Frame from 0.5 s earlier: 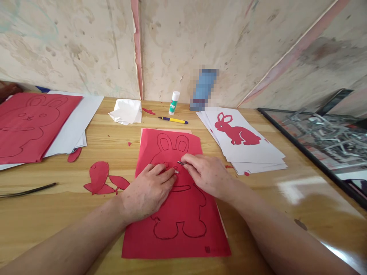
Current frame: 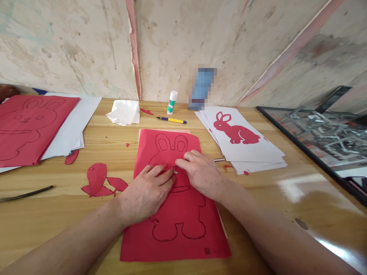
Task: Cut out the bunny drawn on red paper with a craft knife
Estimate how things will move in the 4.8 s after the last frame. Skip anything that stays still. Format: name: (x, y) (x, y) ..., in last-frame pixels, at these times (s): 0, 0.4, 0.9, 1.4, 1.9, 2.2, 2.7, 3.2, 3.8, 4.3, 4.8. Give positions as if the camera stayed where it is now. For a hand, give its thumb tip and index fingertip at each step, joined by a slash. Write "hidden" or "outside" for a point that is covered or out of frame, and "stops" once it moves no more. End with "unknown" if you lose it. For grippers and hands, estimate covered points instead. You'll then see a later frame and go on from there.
slim metal craft knife: (199, 163) (199, 163) (199, 163) (187, 167) (185, 167) (184, 169) (219, 149) (194, 161) (200, 156) (191, 168) (190, 170)
left hand: (168, 187)/(175, 179) (168, 186)/(176, 179) (167, 187)/(175, 180) (169, 186)/(174, 182) (169, 186)/(173, 183) (169, 185)/(173, 182) (166, 189)/(182, 179) (169, 191)/(179, 183) (164, 181)/(170, 177) (169, 194)/(178, 189) (170, 196)/(177, 192)
right hand: (189, 166)/(181, 170) (190, 166)/(181, 169) (192, 166)/(183, 171) (177, 170)/(177, 168) (178, 167)/(178, 171) (176, 169)/(176, 172) (206, 146)/(207, 148) (187, 161)/(187, 163) (191, 158)/(191, 156) (184, 171)/(185, 172) (183, 172)/(178, 174)

